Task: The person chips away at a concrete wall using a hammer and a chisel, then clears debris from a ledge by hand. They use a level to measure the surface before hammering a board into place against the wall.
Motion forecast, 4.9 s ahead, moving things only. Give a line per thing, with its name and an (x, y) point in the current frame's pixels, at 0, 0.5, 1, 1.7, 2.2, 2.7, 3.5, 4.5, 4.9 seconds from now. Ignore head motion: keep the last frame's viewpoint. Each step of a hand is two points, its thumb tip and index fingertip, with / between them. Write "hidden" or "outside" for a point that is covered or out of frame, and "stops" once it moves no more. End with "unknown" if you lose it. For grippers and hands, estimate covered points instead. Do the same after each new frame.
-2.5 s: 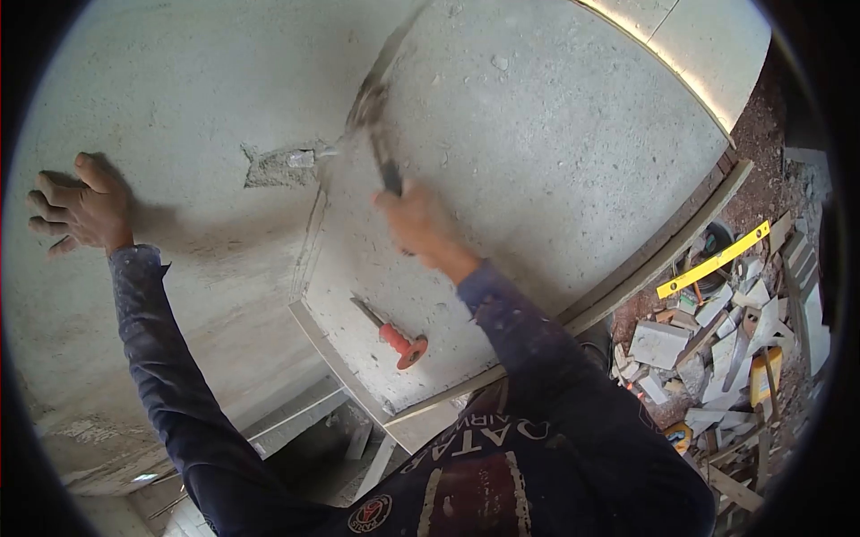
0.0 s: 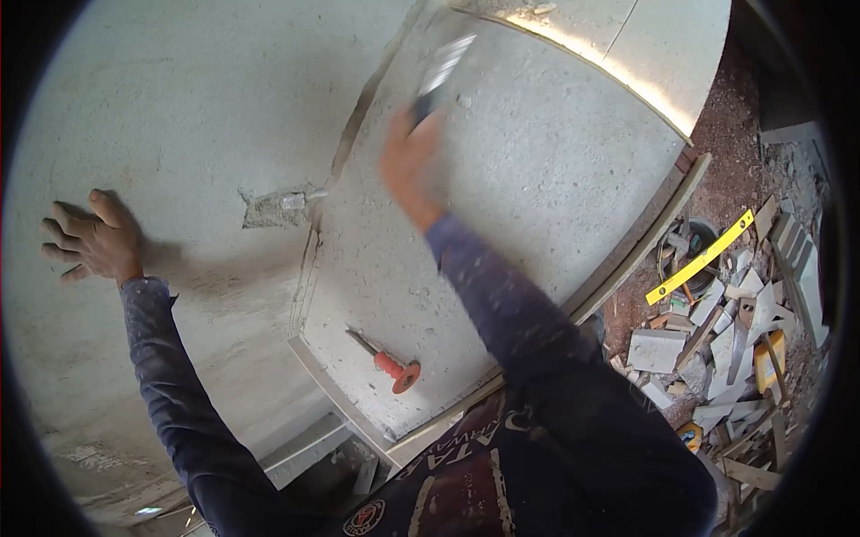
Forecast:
black-handled claw hammer: (433, 89) (503, 46) (566, 14) (404, 138) (379, 172) (361, 226) (486, 20) outside (438, 47)
right hand: (413, 104)/(455, 97) (458, 51)/(474, 49) (500, 9)/(509, 13) (403, 143)/(410, 158) (377, 189)/(390, 199) (364, 231)/(380, 243) (455, 53)/(457, 68) (479, 16)/(481, 37) (429, 57)/(434, 79)

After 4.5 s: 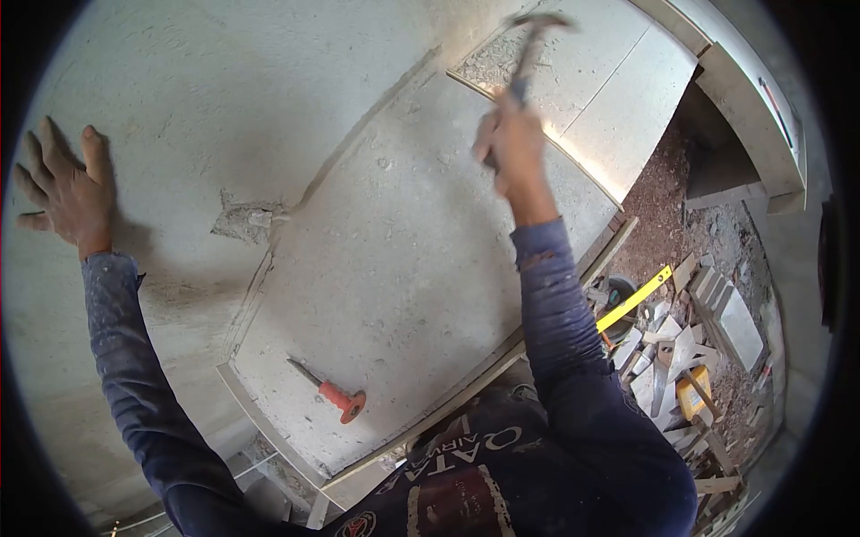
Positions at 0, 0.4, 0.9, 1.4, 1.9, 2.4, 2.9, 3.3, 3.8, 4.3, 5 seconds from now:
black-handled claw hammer: (520, 81) (446, 108) (471, 91) (506, 91) (475, 93) (398, 141) (609, 387) (611, 426) (606, 388) (611, 381) (617, 371)
orange-handled claw hammer: (606, 338) (606, 338) (606, 338) (606, 338) (606, 338) (606, 338) (606, 338) (606, 338) (606, 338) (603, 327) (634, 346)
right hand: (494, 95)/(489, 111) (437, 115)/(435, 134) (449, 104)/(448, 118) (461, 89)/(452, 97) (450, 98)/(439, 109) (389, 147)/(392, 167) (584, 407)/(594, 400) (603, 447)/(601, 444) (599, 389)/(597, 396) (600, 336)/(602, 330) (627, 368)/(632, 362)

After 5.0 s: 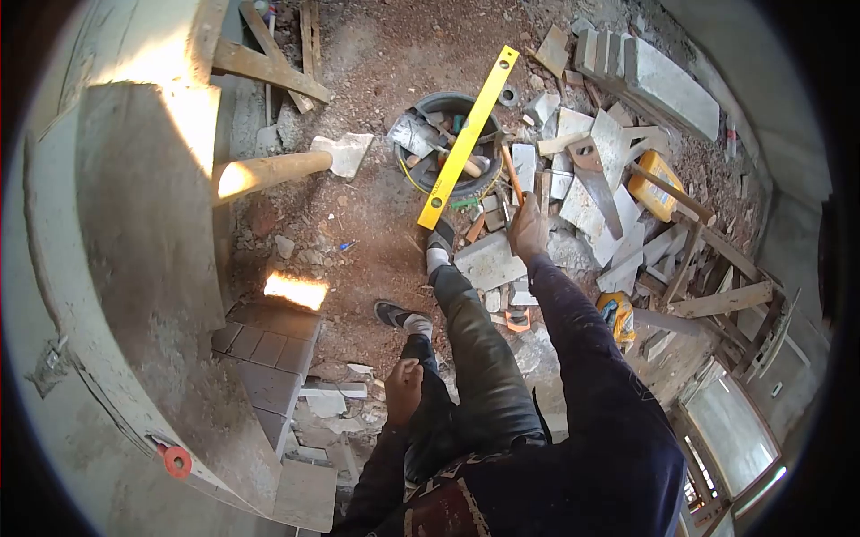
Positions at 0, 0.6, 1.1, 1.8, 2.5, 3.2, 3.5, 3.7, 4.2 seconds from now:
orange-handled claw hammer: (512, 175) (356, 416) (265, 521) (100, 432) (91, 396) (115, 425) (153, 446) (100, 410) (118, 443)
chisel with red grip and guard: (171, 456) (171, 456) (171, 456) (175, 450) (213, 490) (212, 485) (213, 485) (215, 489) (223, 499)
left hand: (417, 366)/(415, 362) (334, 490)/(331, 478) outside (185, 447)/(183, 451) (227, 494)/(224, 494) (227, 490)/(222, 490) (228, 490)/(223, 491) (228, 491)/(224, 493) (229, 497)/(231, 501)
right hand: (520, 211)/(525, 198) (424, 442)/(422, 430) (306, 531)/(298, 524) (120, 445)/(112, 421) (98, 391)/(90, 381) (117, 427)/(110, 415) (135, 447)/(125, 434) (100, 412)/(89, 401) (105, 442)/(106, 445)

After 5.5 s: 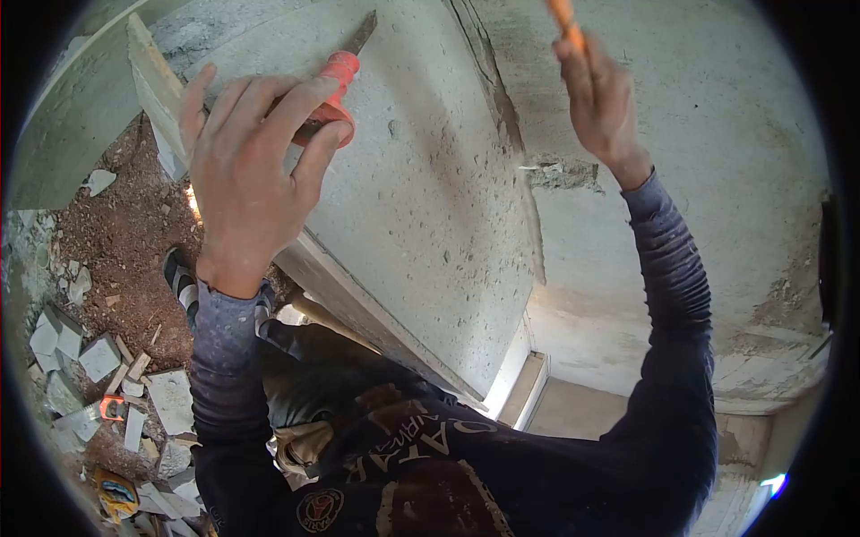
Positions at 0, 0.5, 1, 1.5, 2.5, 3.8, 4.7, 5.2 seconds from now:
orange-handled claw hammer: (564, 16) (573, 6) outside (579, 8) (555, 80) (546, 168) stops
right hand: (565, 65)/(559, 62) (558, 44)/(562, 44) (530, 37)/(536, 44) (549, 48)/(555, 56) (559, 135)/(568, 135) (562, 189)/(568, 183) (562, 184)/(566, 180) (561, 192)/(570, 190)

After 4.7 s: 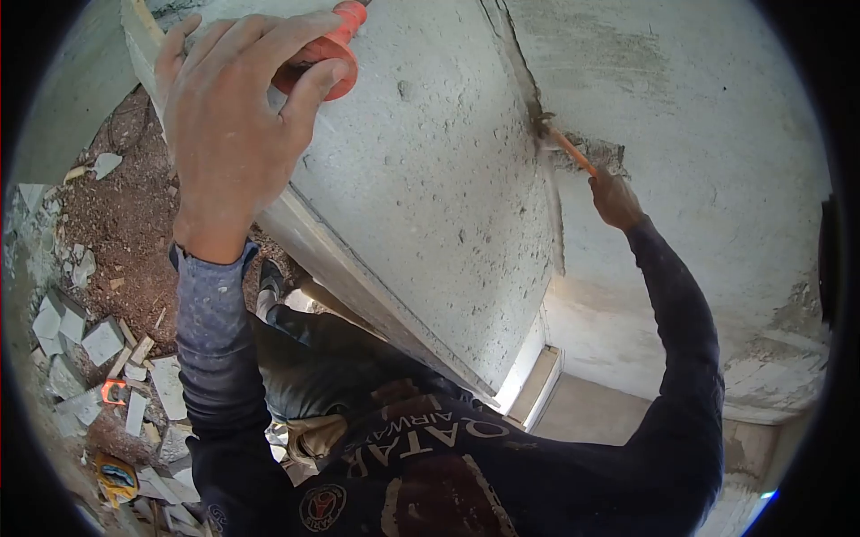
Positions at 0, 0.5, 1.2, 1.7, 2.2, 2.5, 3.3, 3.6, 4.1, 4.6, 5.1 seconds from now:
orange-handled claw hammer: (572, 152) (573, 154) (582, 75) (566, 250) (536, 280) (527, 274) (518, 274) (537, 280) (525, 308) (479, 485) (354, 518)
chisel with red grip and guard: (341, 24) (344, 22) (344, 22) (354, 23) (359, 26) (405, 101) (418, 136) (418, 136) (418, 136) (543, 296) (351, 428)
left hand: (341, 61)/(338, 21) (343, 63)/(337, 21) (340, 68)/(329, 27) (339, 71)/(338, 29) (345, 97)/(369, 66) (403, 183)/(412, 174) outside unknown
right hand: (587, 165)/(591, 162) (585, 174)/(594, 173) (584, 131)/(593, 137) (569, 282)/(573, 289) (520, 300)/(506, 298) (515, 290)/(499, 284) (499, 309)/(473, 289) (518, 311)/(497, 291) (499, 333)/(474, 331) (458, 495)/(450, 485) (345, 513)/(341, 513)

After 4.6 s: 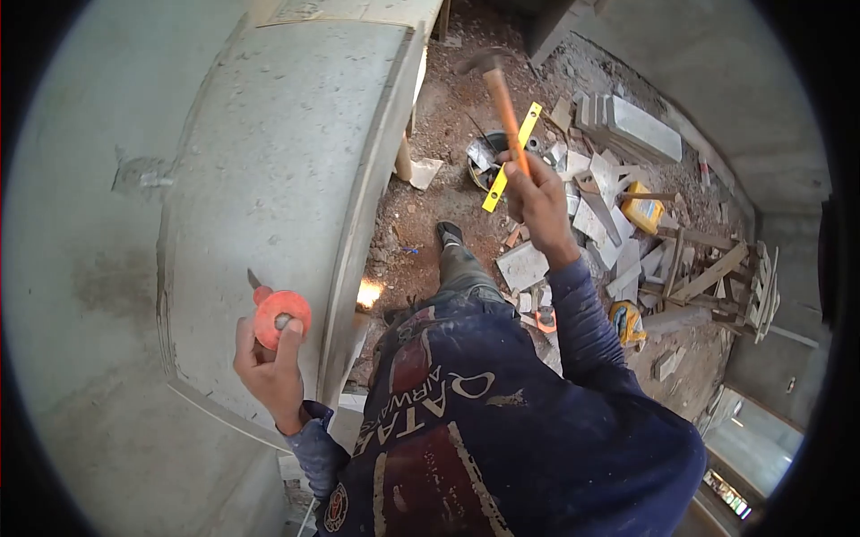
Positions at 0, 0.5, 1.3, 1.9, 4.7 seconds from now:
orange-handled claw hammer: (507, 118) (599, 166) (528, 135) (188, 236) (195, 244)
chisel with red grip and guard: (273, 306) (476, 198) (484, 168) stops
left hand: (300, 323)/(286, 312) (492, 184)/(489, 173) (479, 161)/(471, 144) unknown
right hand: (509, 166)/(501, 165) (590, 180)/(589, 184) (533, 151)/(522, 156) (201, 245)/(205, 259) (204, 256)/(210, 274)

